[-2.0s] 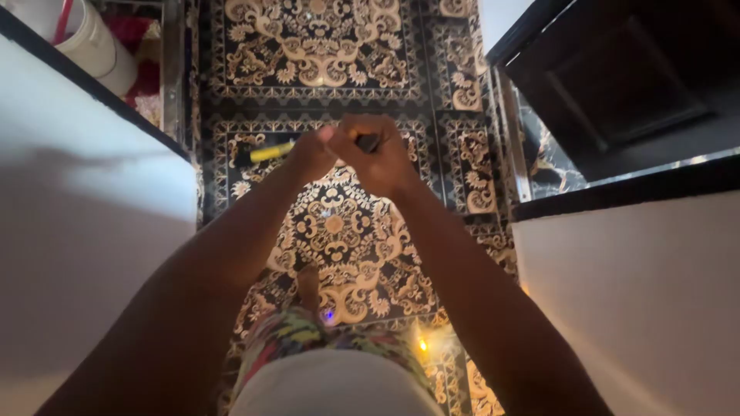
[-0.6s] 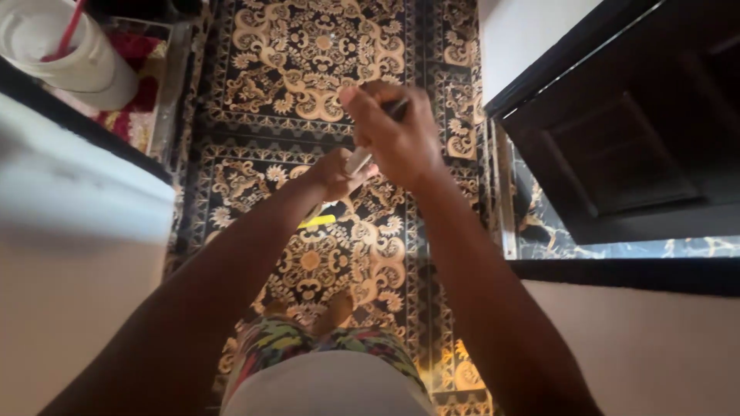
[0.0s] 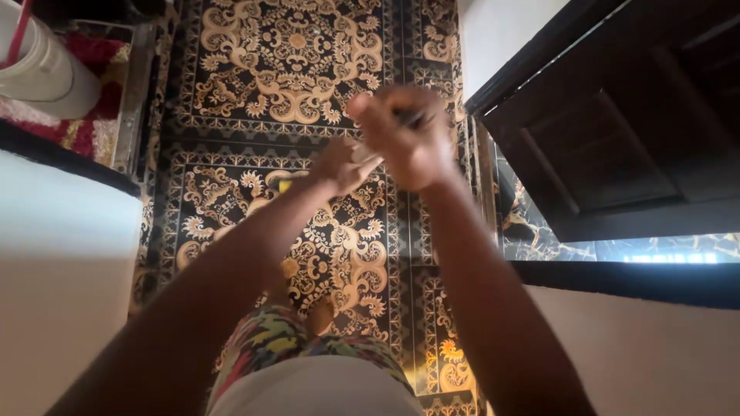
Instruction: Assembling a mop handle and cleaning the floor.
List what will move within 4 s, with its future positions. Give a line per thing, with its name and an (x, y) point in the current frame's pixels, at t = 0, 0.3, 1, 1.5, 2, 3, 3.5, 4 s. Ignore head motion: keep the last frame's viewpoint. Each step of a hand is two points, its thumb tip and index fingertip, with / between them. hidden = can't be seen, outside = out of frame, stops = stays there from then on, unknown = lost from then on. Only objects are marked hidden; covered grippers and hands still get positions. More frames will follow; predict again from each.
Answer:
broom with white handle and yellow head: (356, 157) (365, 126) (337, 104) (302, 72) (341, 104) (446, 137) (486, 128) (469, 103)
left hand: (387, 163)/(382, 171) (378, 135)/(363, 150) (360, 124)/(354, 138) (345, 87)/(339, 93) (361, 126)/(353, 133) (455, 150)/(448, 156) (488, 147)/(471, 161) (475, 126)/(468, 130)
right hand: (364, 103)/(381, 137) (378, 53)/(386, 89) (324, 13)/(340, 49) (299, 30)/(309, 59) (343, 32)/(362, 71) (482, 98)/(483, 124) (574, 65)/(568, 77) (499, 52)/(501, 71)

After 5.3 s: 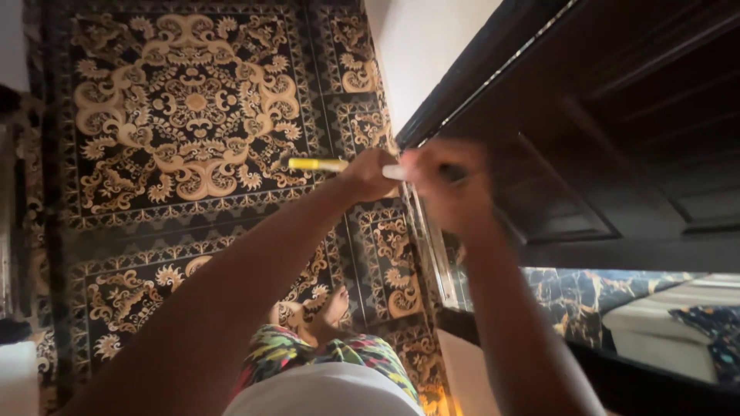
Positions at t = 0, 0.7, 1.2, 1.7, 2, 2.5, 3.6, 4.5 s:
broom with white handle and yellow head: (376, 170) (393, 149) (435, 174) (386, 135) (388, 153) (295, 126) (200, 97) (203, 57)
left hand: (406, 180)/(402, 180) (414, 159)/(412, 157) (446, 184)/(437, 191) (409, 160)/(406, 157) (399, 166)/(392, 171) (321, 138)/(321, 135) (262, 121)/(258, 119) (257, 83)/(252, 87)
right hand: (400, 166)/(403, 172) (425, 138)/(436, 157) (445, 115)/(459, 139) (398, 169)/(424, 179) (420, 104)/(438, 134) (264, 115)/(301, 134) (170, 84)/(203, 114) (169, 22)/(218, 49)

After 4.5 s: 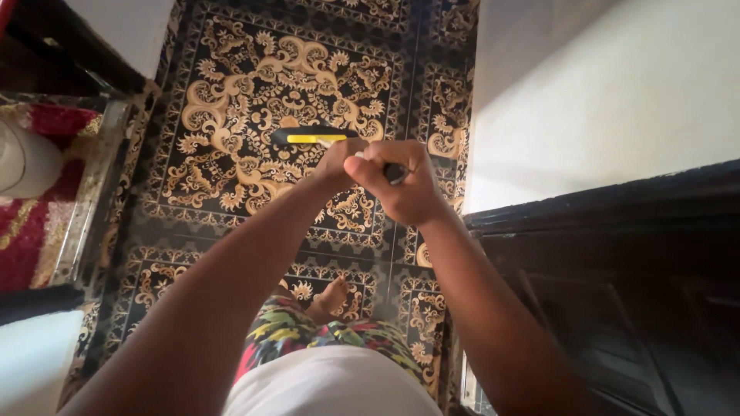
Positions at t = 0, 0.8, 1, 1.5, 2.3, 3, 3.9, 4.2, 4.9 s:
broom with white handle and yellow head: (347, 150) (273, 106) (260, 99) (233, 117) (201, 72) (213, 28) (230, 1) outside (287, 37)
left hand: (374, 162)/(367, 162) (330, 131)/(326, 130) (318, 106)/(315, 110) (288, 136)/(284, 136) (250, 116)/(245, 123) (263, 57)/(259, 65) (298, 42)/(300, 50) (326, 56)/(326, 66) (331, 79)/(322, 82)
right hand: (357, 162)/(385, 186) (255, 95)/(288, 125) (207, 91)/(248, 121) (178, 9)/(216, 67) outside (159, 31)/(193, 45) outside outside outside/(254, 25)

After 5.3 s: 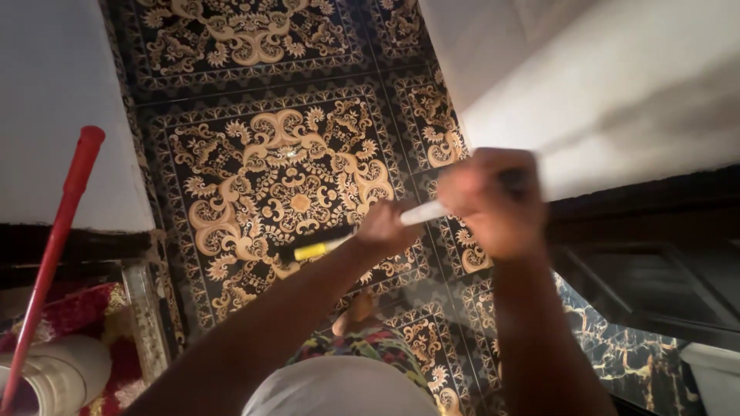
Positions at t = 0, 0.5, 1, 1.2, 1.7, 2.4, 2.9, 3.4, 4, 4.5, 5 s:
broom with white handle and yellow head: (407, 217) (402, 187) (469, 215) (462, 199) (461, 177) (432, 140) (495, 156) (499, 127) (525, 132) (491, 91) (497, 100)
left hand: (417, 214)/(419, 215) (421, 186)/(416, 187) (462, 213)/(462, 214) (457, 200)/(452, 200) (460, 178)/(460, 181) (457, 146)/(457, 147) (490, 167)/(492, 165) (493, 134)/(484, 132) (513, 145)/(504, 156) (486, 105)/(487, 109) (491, 126)/(481, 129)
right hand: (477, 177)/(470, 184) (439, 186)/(440, 202) (542, 177)/(536, 182) (516, 172)/(524, 198) (527, 176)/(521, 182) (477, 120)/(483, 145) (579, 82)/(574, 90) (552, 91)/(566, 118) (591, 65)/(601, 96) (538, 74)/(539, 95) (545, 20)/(560, 47)

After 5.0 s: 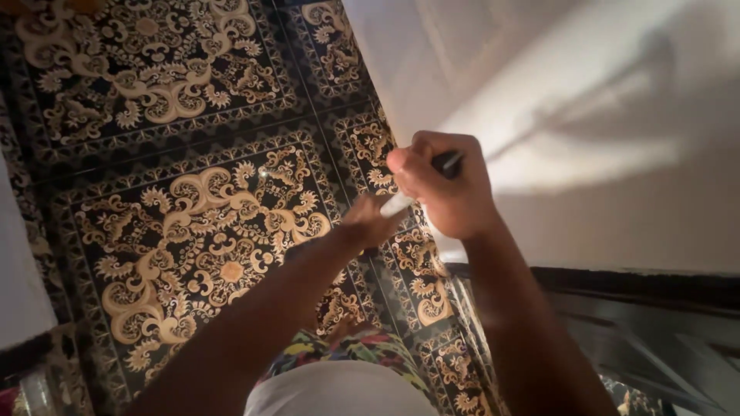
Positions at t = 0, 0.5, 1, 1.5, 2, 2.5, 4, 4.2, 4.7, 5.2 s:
broom with white handle and yellow head: (390, 207) (369, 161) (418, 160) (399, 127) (432, 134) (395, 115) (333, 144) (300, 135) (321, 124) (288, 156)
left hand: (406, 213)/(399, 212) (392, 165)/(385, 168) (432, 160)/(423, 157) (405, 127)/(402, 135) (445, 149)/(440, 142) (416, 132)/(407, 135) (361, 155)/(358, 158) (347, 152)/(342, 128) (343, 129)/(334, 139) (326, 151)/(323, 151)
right hand: (397, 156)/(423, 186) (381, 179)/(386, 187) (448, 96)/(468, 122) (438, 133)/(434, 136) (463, 66)/(481, 93) (427, 142)/(431, 152) (325, 79)/(346, 102) (301, 107)/(328, 124) (324, 84)/(333, 98) (292, 144)/(320, 162)

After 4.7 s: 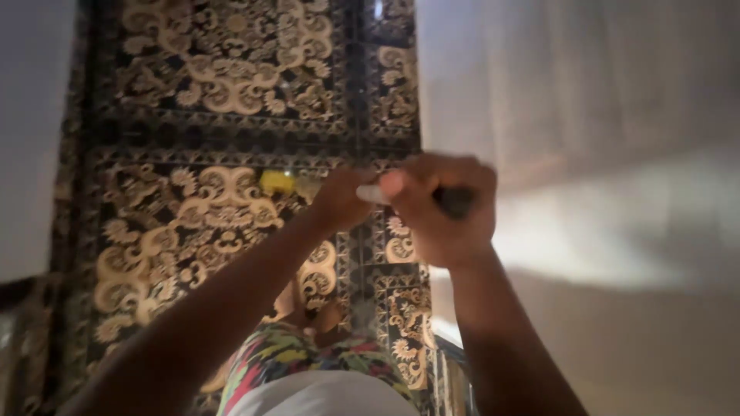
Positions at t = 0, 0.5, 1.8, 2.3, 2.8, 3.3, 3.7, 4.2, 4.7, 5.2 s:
broom with white handle and yellow head: (364, 193) (321, 208) (193, 175) (155, 197) (118, 124) (101, 138) (68, 74) (50, 99) (85, 57) (95, 71)
left hand: (381, 191)/(369, 197) (357, 203)/(354, 200) (263, 184)/(254, 185) (225, 197)/(223, 198) (208, 136)/(208, 141) (175, 152)/(177, 164) (156, 89)/(155, 97) (135, 128)/(134, 129) (184, 89)/(186, 99) (196, 104)/(198, 101)
right hand: (386, 186)/(390, 199) (334, 223)/(354, 243) (124, 231)/(159, 238) (53, 137)/(116, 178) (8, 111)/(64, 128) outside/(49, 107) outside/(0, 81) outside outside (25, 25)/(52, 62)

